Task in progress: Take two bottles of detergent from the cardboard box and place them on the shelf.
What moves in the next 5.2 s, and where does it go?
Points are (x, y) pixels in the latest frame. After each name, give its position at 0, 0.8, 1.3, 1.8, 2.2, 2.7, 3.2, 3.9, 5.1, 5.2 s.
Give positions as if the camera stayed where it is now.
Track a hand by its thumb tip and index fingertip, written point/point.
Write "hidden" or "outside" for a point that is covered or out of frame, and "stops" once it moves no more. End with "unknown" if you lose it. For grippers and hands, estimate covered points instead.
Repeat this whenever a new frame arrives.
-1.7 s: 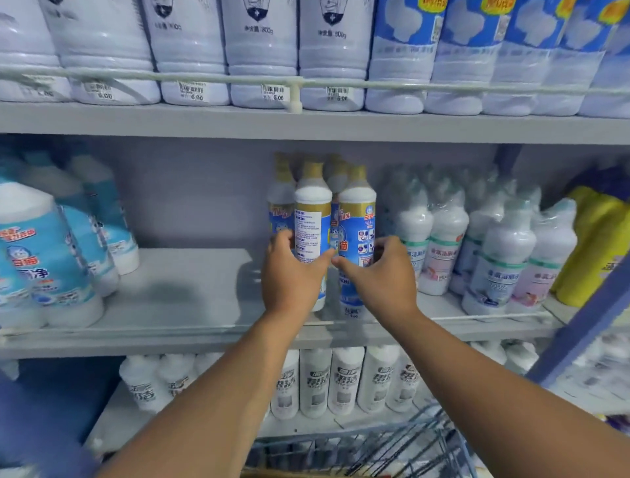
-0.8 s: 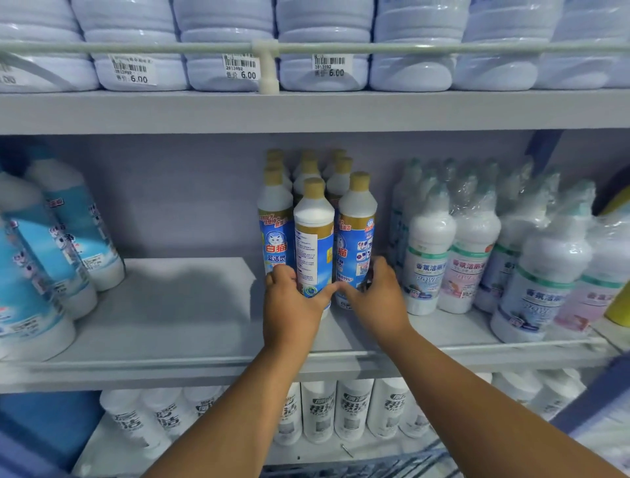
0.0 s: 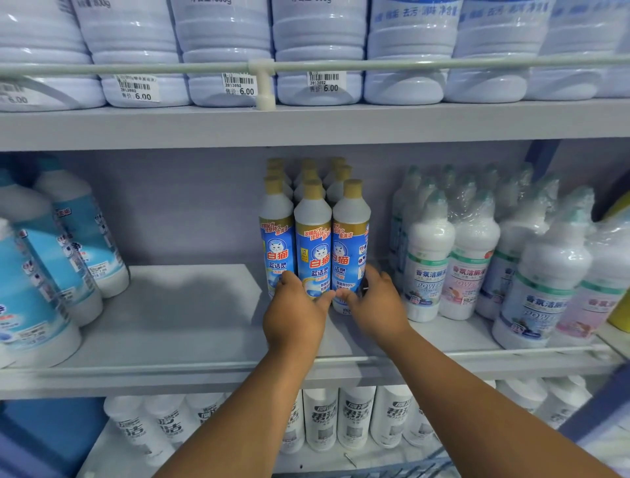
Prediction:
left hand: (331, 289)/(297, 284) (319, 281)/(295, 279) (317, 279)/(294, 277) (288, 278)/(271, 263) (279, 289)/(256, 268) (309, 423)/(284, 368) outside outside outside outside
right hand: (339, 287)/(352, 265) (345, 285)/(354, 270) (338, 282)/(348, 267) (337, 283)/(347, 269) (340, 299)/(354, 292) (361, 438)/(376, 373) outside outside outside outside

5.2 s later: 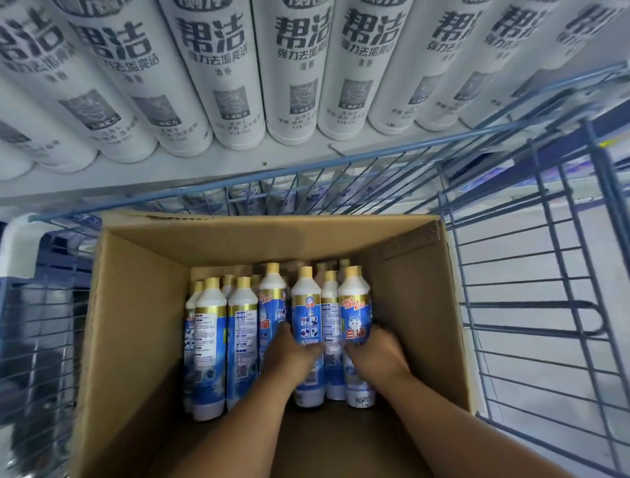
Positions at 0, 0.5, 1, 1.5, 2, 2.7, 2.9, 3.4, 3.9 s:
blue-label detergent bottle with yellow cap: (307, 335) (284, 361) (209, 331) hidden hidden hidden hidden hidden hidden
blue-label detergent bottle with yellow cap: (356, 335) (361, 351) (434, 316) hidden hidden hidden hidden hidden hidden
left hand: (326, 344)/(304, 331) (316, 366)/(284, 344) (289, 322)/(211, 268) unknown
right hand: (343, 342)/(354, 336) (344, 359)/(360, 347) (402, 348)/(409, 306) unknown

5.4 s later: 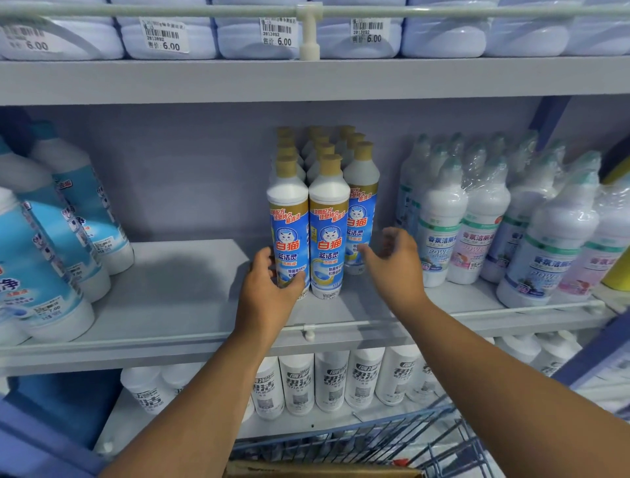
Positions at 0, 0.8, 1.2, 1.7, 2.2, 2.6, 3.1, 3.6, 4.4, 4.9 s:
blue-label detergent bottle with yellow cap: (288, 227) (286, 227) (289, 226) (280, 217) stops
left hand: (304, 276)/(285, 256) (305, 274)/(284, 256) (301, 274)/(279, 255) (316, 382)/(287, 333) outside outside outside outside outside outside
right hand: (360, 245)/(381, 231) (347, 249)/(357, 234) (360, 262)/(375, 250) (371, 387)/(383, 333) outside outside outside outside outside outside

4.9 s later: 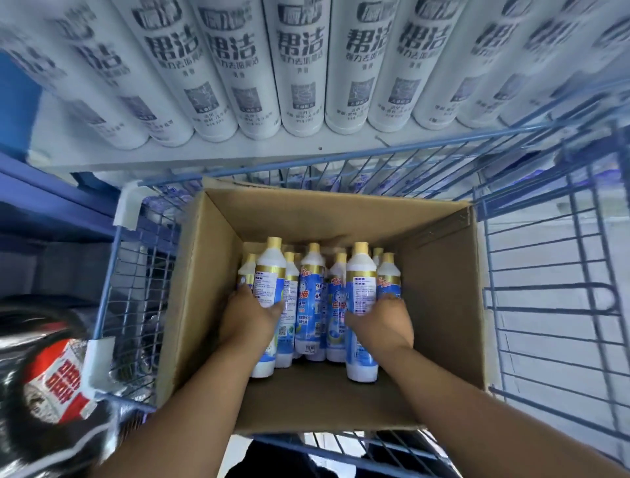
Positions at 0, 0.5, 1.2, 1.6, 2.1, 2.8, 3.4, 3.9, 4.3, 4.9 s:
blue-label detergent bottle with yellow cap: (267, 306) (302, 250) hidden hidden hidden hidden hidden hidden hidden hidden
blue-label detergent bottle with yellow cap: (361, 311) (443, 267) hidden hidden hidden hidden hidden hidden hidden hidden
left hand: (286, 299)/(264, 292) (332, 237)/(300, 241) unknown
right hand: (346, 316)/(371, 309) (411, 272)/(451, 264) unknown

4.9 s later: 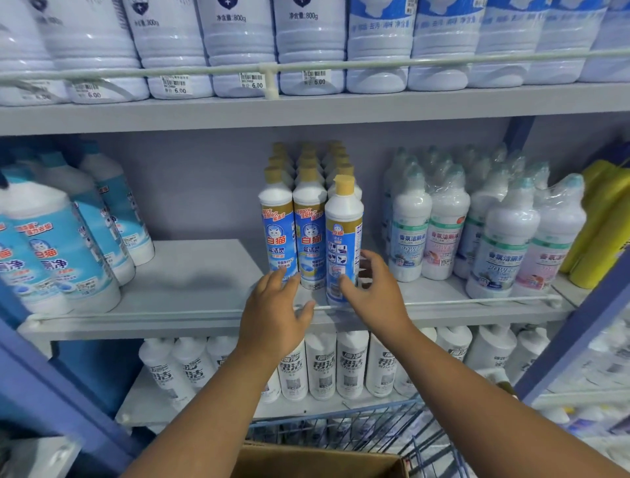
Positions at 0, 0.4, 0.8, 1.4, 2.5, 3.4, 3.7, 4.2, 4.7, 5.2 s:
blue-label detergent bottle with yellow cap: hidden hidden hidden hidden outside outside outside outside outside (325, 476)
left hand: (311, 303)/(296, 277) (317, 304)/(298, 274) (319, 303)/(301, 272) (320, 306)/(303, 274) (319, 416)/(298, 368) outside outside outside outside outside
right hand: (334, 276)/(354, 251) (337, 283)/(357, 254) (334, 280)/(355, 253) (334, 281)/(346, 252) (345, 427)/(357, 372) outside outside outside outside outside/(326, 477)

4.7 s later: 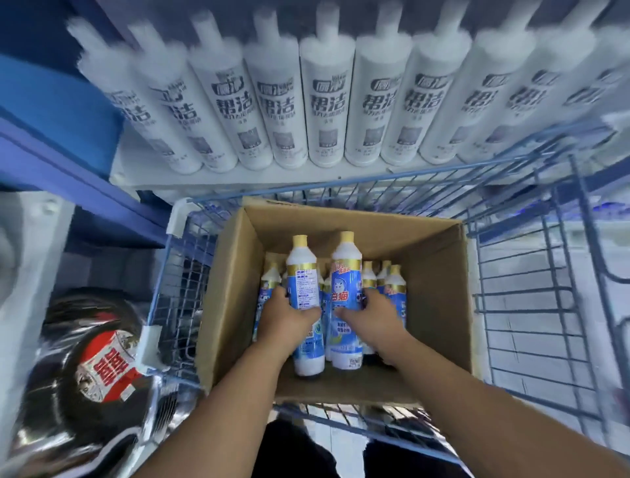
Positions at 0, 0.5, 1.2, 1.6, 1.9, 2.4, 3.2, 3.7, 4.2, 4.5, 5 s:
blue-label detergent bottle with yellow cap: (304, 306) (333, 245) hidden hidden hidden hidden outside outside outside outside outside
blue-label detergent bottle with yellow cap: (345, 301) (413, 211) hidden hidden hidden outside outside outside outside outside outside
left hand: (318, 309)/(300, 294) (353, 236)/(315, 219) unknown
right hand: (337, 307)/(347, 297) (405, 242)/(421, 210) unknown

